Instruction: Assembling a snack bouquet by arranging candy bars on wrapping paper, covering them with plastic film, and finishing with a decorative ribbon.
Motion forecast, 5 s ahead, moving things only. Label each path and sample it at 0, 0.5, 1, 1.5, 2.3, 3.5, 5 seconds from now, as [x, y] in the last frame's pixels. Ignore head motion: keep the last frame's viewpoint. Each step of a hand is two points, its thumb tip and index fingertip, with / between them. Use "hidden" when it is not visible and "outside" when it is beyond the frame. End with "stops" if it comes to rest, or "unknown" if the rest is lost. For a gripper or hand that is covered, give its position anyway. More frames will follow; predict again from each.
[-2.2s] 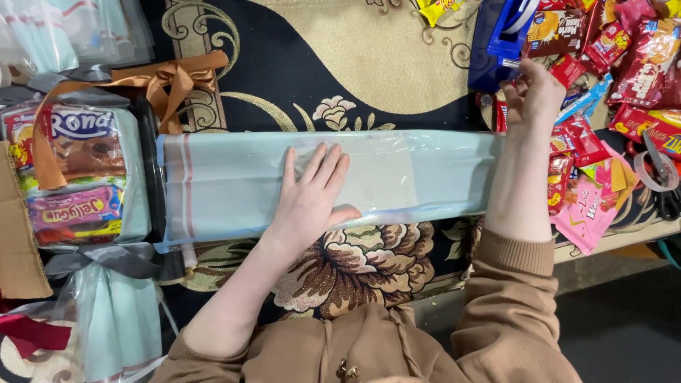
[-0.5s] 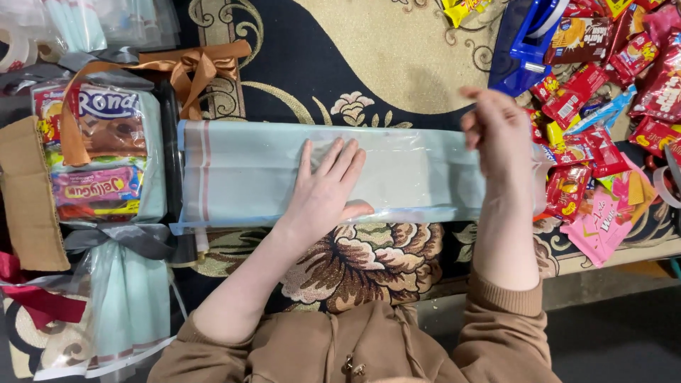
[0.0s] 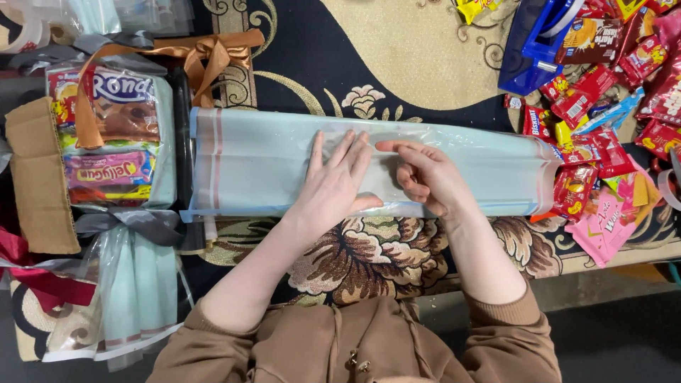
piece of clear tape: [382, 147] [381, 142] [386, 132] hidden hidden hidden hidden
piece of clear tape: hidden hidden hidden hidden hidden [544, 79] [533, 87]
right hand: [400, 148]/[381, 144] [395, 146]/[377, 142] [401, 150]/[381, 137] [564, 53]/[551, 57] [555, 71]/[561, 74] [540, 85]/[537, 89] [531, 96]/[529, 95]

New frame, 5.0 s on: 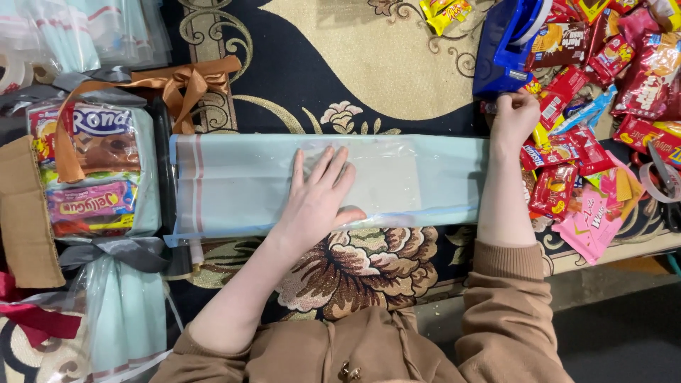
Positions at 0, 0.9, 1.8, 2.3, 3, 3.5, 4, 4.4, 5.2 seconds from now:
piece of clear tape: [510, 90] [407, 150] [400, 144] hidden hidden hidden hidden hidden hidden
piece of clear tape: hidden hidden hidden hidden hidden hidden [516, 88] [514, 84] [483, 74]
left hand: [372, 217]/[352, 170] [370, 217]/[351, 170] [369, 216]/[352, 169] [364, 217]/[350, 170] [363, 216]/[351, 169] [364, 217]/[351, 169] [362, 217]/[350, 169] [363, 217]/[350, 170] [357, 206]/[340, 165]
right hand: [508, 99]/[506, 98] [411, 154]/[410, 148] [406, 151]/[403, 149] [531, 67]/[532, 60] [525, 73]/[527, 76] [523, 79]/[523, 91] [515, 91]/[515, 97] [508, 87]/[510, 96] [485, 80]/[480, 67]

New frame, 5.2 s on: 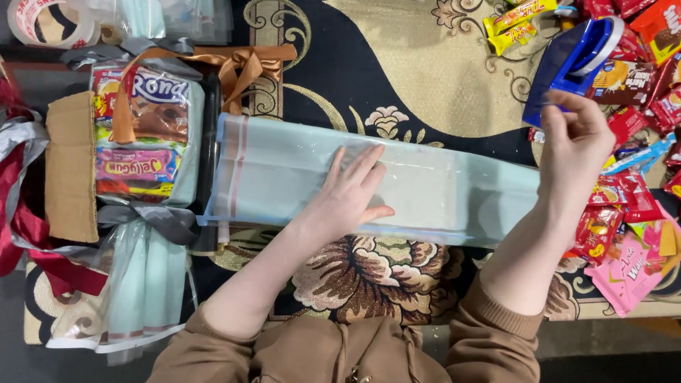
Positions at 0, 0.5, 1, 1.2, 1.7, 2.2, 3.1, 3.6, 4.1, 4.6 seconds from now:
piece of clear tape: [549, 102] [392, 141] [373, 155] [366, 160] [354, 164] [354, 159] [350, 168] hidden hidden hidden
left hand: [392, 215]/[382, 171] [357, 186]/[346, 157] [328, 161]/[333, 161] [323, 160]/[333, 161] [324, 158]/[337, 156] [329, 160]/[343, 156] [341, 165]/[342, 159] [393, 246]/[386, 233] [379, 237]/[375, 237] [357, 211]/[366, 208]
right hand: [549, 108]/[547, 94] [385, 148]/[397, 129] [375, 157]/[381, 148] [372, 159]/[375, 151] [362, 164]/[361, 157] [363, 164]/[359, 158] [371, 182]/[351, 179] [415, 162]/[391, 157] [389, 250]/[395, 233] [399, 218]/[400, 213]

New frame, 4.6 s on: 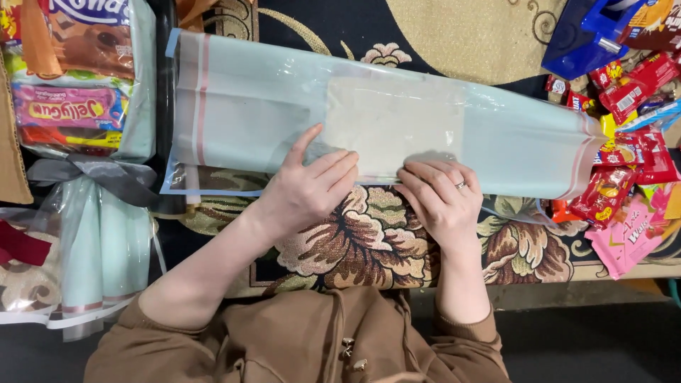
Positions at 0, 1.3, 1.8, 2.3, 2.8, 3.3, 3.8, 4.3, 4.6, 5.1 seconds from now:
left hand: [347, 171]/[358, 168] [299, 160]/[291, 163] [366, 172]/[352, 167] [363, 170]/[352, 166] [358, 160]/[352, 164] [353, 154]/[362, 157] [354, 153]/[363, 158] [355, 154]/[363, 159] [356, 154]/[364, 158] [404, 172]/[405, 168]
right hand: [395, 180]/[397, 174] [400, 177]/[404, 172] [399, 178]/[404, 170] [453, 173]/[454, 172] [451, 164]/[460, 167] [453, 162]/[450, 156] [446, 166]/[449, 159] [438, 170]/[453, 157] [443, 166]/[449, 155] [446, 161]/[448, 156]

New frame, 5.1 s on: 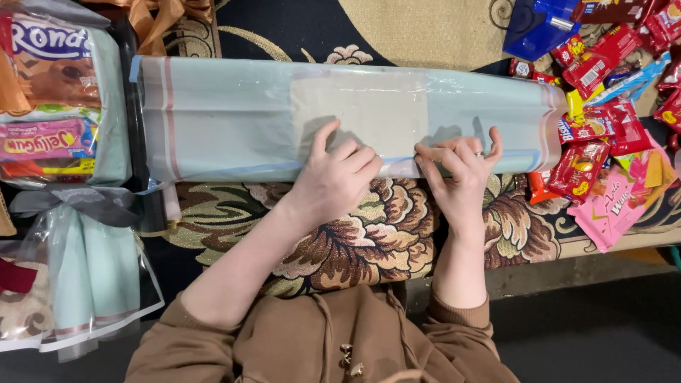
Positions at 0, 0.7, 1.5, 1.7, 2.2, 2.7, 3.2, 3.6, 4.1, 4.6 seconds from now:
piece of clear tape: hidden hidden hidden hidden hidden [560, 39] [559, 38] [566, 42] [434, 155] [424, 155]
left hand: [374, 167]/[375, 163] [394, 150]/[382, 152] [385, 145]/[384, 155] [385, 148]/[385, 155] [386, 147]/[385, 155] [385, 146]/[384, 154] [384, 147]/[384, 154] [385, 147]/[383, 154] [390, 151]/[380, 154] [389, 151]/[381, 153]
right hand: [418, 152]/[418, 147] [425, 152]/[441, 150] [575, 7]/[574, 14] [578, 1]/[583, 23] [563, 42]/[571, 53] [552, 47]/[563, 69] [552, 48]/[556, 53] [565, 45]/[560, 48] [438, 156]/[441, 158] [426, 154]/[430, 159]

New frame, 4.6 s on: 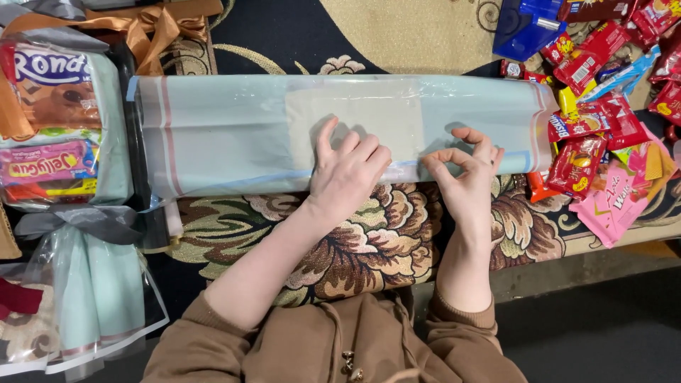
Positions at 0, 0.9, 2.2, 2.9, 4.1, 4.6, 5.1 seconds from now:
piece of clear tape: hidden hidden hidden [547, 34] [388, 149] [387, 149] [384, 153]
left hand: [387, 158]/[379, 160] [388, 158]/[379, 160] [381, 154]/[383, 162] [376, 153]/[381, 163] [368, 140]/[380, 143] [372, 154]/[382, 150] [379, 157]/[377, 157]
right hand: [423, 158]/[428, 163] [416, 162]/[436, 159] [558, 35]/[563, 43] [543, 39]/[543, 44] [391, 151]/[390, 145] [403, 147]/[388, 146] [402, 151]/[390, 150]

